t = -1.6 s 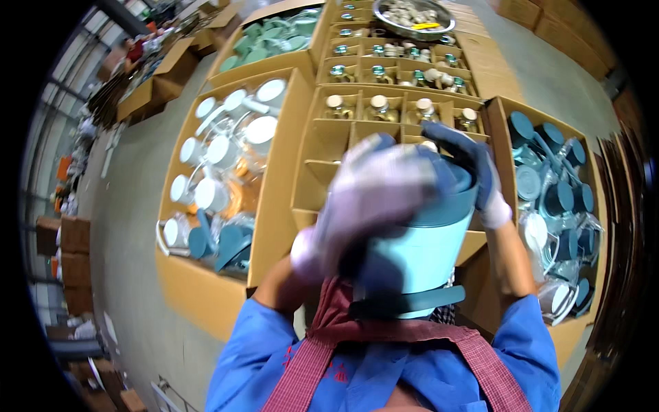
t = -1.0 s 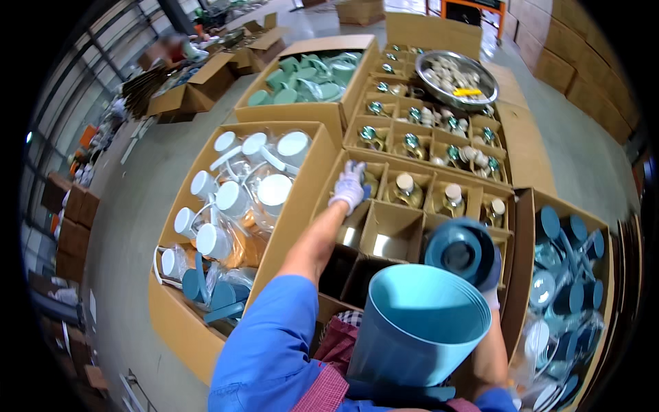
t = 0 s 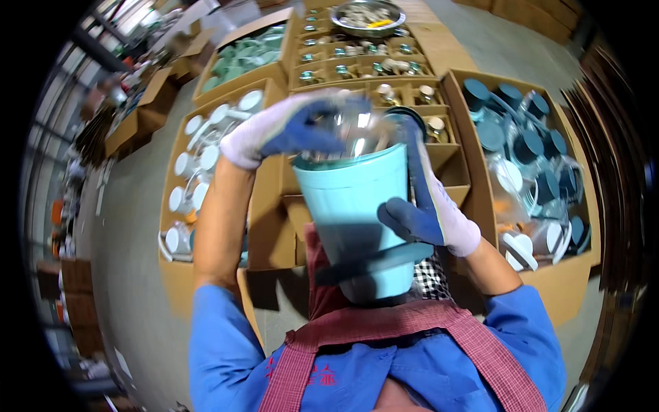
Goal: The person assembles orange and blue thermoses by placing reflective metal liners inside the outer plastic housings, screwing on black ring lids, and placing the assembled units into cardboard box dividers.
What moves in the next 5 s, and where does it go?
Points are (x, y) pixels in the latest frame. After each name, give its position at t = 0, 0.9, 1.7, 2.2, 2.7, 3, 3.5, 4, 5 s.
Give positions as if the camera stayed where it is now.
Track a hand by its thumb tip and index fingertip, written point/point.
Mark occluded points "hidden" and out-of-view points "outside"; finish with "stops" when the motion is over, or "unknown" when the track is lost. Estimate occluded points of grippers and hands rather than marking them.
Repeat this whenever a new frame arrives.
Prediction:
light blue thermos housing: (360, 221) (382, 200) (382, 200) (377, 222) (384, 222) (383, 219) (414, 270) (425, 270) (414, 241)
dark teal ring lid: (407, 124) (376, 92) (375, 133) (380, 139) (403, 133) (389, 142) (531, 256) (534, 266) (443, 162)
silver thermos liner: (352, 136) (380, 163) hidden hidden hidden hidden hidden hidden hidden
clear plastic bag: hidden hidden hidden hidden hidden hidden (347, 240) (347, 240) (429, 72)
left hand: (347, 136)/(362, 104) (319, 110)/(332, 79) (308, 117)/(327, 102) (322, 136)/(335, 122) (352, 141)/(370, 126) (358, 138)/(368, 130) (511, 322)/(509, 310) (504, 338)/(506, 325) (368, 30)/(376, 29)
right hand: (384, 201)/(407, 126) (441, 75)/(419, 65) (469, 90)/(420, 85) (473, 76)/(418, 95) (453, 71)/(404, 92) (422, 93)/(403, 102) (542, 257)/(535, 222) (542, 270)/(537, 229) (417, 106)/(414, 104)

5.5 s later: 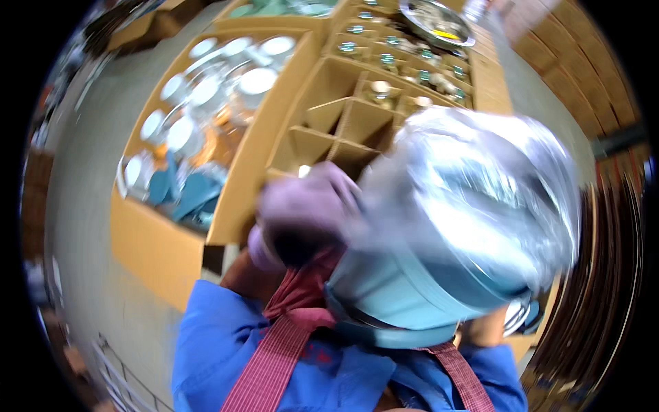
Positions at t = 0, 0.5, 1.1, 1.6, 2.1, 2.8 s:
light blue thermos housing: (412, 278) (370, 231) (340, 208) (155, 146) (220, 130) (220, 130)
dark teal ring lid: (484, 196) (380, 139) (288, 105) hidden hidden hidden
clear plastic bag: (474, 185) (378, 181) (330, 212) (147, 162) (213, 151) hidden
orange thermos housing: (204, 142) (204, 142) (204, 142) (204, 142) (191, 152) (185, 171)
left hand: (327, 176)/(335, 174) (329, 268)/(336, 252) (300, 265)/(321, 226) (177, 150)/(177, 136) (181, 131)/(178, 118) (72, 215)/(87, 212)
right hand: (467, 210)/(468, 195) (364, 359)/(361, 343) (386, 330)/(390, 328) (138, 64)/(136, 84) (295, 155)/(288, 132) (343, 164)/(356, 133)

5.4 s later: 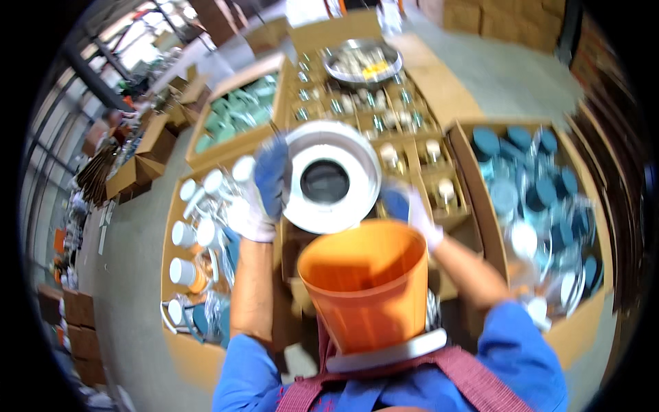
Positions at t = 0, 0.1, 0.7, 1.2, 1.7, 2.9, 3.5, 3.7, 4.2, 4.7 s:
orange thermos housing: (369, 288) (369, 288) (369, 288) (369, 288) (369, 288) (394, 312) (387, 325) (396, 334) (387, 335) outside
white ring lid: (327, 177) (325, 188) (316, 228) (301, 292) (335, 183) (383, 262) (373, 266) (415, 270) (395, 258) outside
silver thermos liner: hidden hidden (332, 116) (409, 247) (409, 281) hidden hidden hidden hidden hidden
left hand: (288, 169)/(285, 148) (295, 173)/(300, 170) (263, 151)/(345, 125) (368, 287)/(395, 251) (311, 190)/(291, 168) (300, 259)/(314, 240) (299, 266)/(315, 245) (373, 295)/(385, 271) (336, 274)/(363, 252) (485, 366)/(486, 360)
right hand: (384, 205)/(379, 194) (392, 239)/(389, 227) (376, 267)/(352, 207) (450, 176)/(380, 183) (412, 147)/(384, 143) (504, 160)/(440, 182) (514, 185)/(437, 211) (473, 164)/(417, 202) (451, 183)/(412, 197) (516, 353)/(530, 318)

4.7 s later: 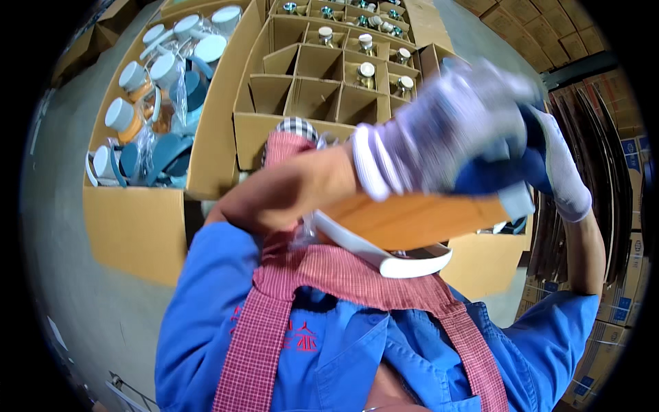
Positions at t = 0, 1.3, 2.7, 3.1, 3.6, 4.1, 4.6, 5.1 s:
orange thermos housing: (422, 216) (340, 153) (514, 196) (517, 249) (519, 247) (518, 210) (505, 170) (481, 172)
white ring lid: (512, 185) (293, 84) hidden hidden hidden hidden hidden hidden
clear plastic bag: (314, 221) hidden (533, 213) (516, 259) (520, 260) (540, 228) (529, 167) (494, 169)
light blue thermos housing: (483, 128) (483, 128) (483, 128) (483, 128) (489, 162) (444, 93) (379, 68) (335, 68)
dark teal ring lid: hidden hidden hidden hidden hidden (537, 161) (497, 95) (467, 87)
clear plastic bag: hidden hidden hidden hidden hidden (482, 115) (419, 76) (373, 72)
left hand: (479, 124)/(485, 99) (237, 42)/(240, 26) (507, 155)/(505, 151) (496, 155)/(497, 151) (500, 148)/(496, 145) (383, 60)/(378, 60) (284, 64)/(287, 61) (210, 103)/(215, 92)
right hand: (495, 136)/(499, 115) (382, 56)/(374, 45) (523, 277)/(512, 275) (499, 328)/(495, 320) (495, 338)/(495, 327) (536, 292)/(537, 279) (519, 149)/(517, 147) (454, 138)/(468, 131)

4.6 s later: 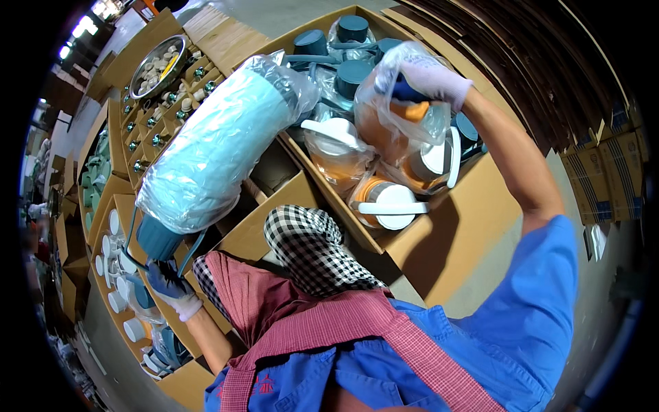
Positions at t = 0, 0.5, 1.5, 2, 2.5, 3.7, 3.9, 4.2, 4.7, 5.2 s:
clear plastic bag: (404, 103) (390, 118) hidden hidden hidden hidden hidden hidden hidden hidden
light blue thermos housing: (214, 152) (189, 193) (136, 279) (187, 318) (173, 301) (172, 281) stops
dark teal ring lid: (273, 80) (237, 122) (147, 274) (125, 198) (162, 230) (112, 206) (145, 211) (160, 222) (160, 222) (146, 219)
silver thermos liner: hidden hidden hidden hidden hidden (162, 184) (162, 184) (172, 181) (185, 177) (87, 235)
clear plastic bag: (227, 139) (195, 189) (216, 245) (293, 324) stops
left hand: (151, 264)/(153, 250) (152, 317)/(149, 305) (136, 387)/(132, 375) (253, 367)/(248, 353) (127, 262)/(137, 237) (101, 209)/(92, 189) (121, 216)/(122, 205) (147, 231)/(152, 224) (153, 232)/(156, 223) (71, 256)/(73, 212)
right hand: (388, 77)/(390, 71) (329, 129)/(339, 103) (274, 198)/(255, 191) (139, 140)/(161, 137) (157, 194)/(159, 212) (135, 151)/(133, 153) (125, 182)/(120, 176) (133, 175)/(133, 173) (170, 164)/(156, 159) (78, 182)/(75, 163)

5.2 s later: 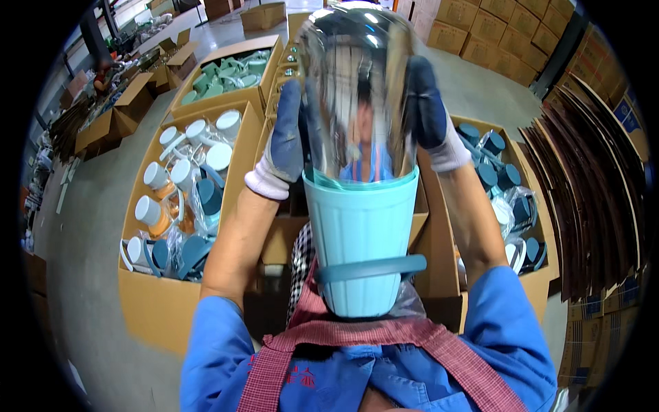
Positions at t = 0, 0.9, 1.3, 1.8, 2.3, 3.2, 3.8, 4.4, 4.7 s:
light blue thermos housing: (360, 242) (360, 242) (362, 242) (366, 246) (352, 234) (363, 234) (407, 294) (404, 296) (395, 264)
dark teal ring lid: (315, 144) (329, 108) (366, 166) (372, 169) (346, 161) (370, 161) (452, 275) (434, 269) (468, 269)
silver thermos liner: (358, 98) (359, 190) hidden hidden hidden hidden hidden hidden hidden
left hand: (287, 83)/(320, 68) (292, 109)/(287, 87) (340, 190)/(349, 143) (349, 169)/(350, 162) (306, 146)/(309, 128) (344, 158)/(350, 149) (427, 291)/(435, 278) (416, 287)/(418, 274) (471, 318)/(468, 302)
right hand: (407, 75)/(390, 60) (412, 105)/(379, 105) (402, 127)/(378, 137) (429, 140)/(415, 164) (408, 147)/(381, 133) (389, 142)/(371, 148) (475, 239)/(442, 224) (457, 242)/(445, 223) (492, 263)/(478, 229)

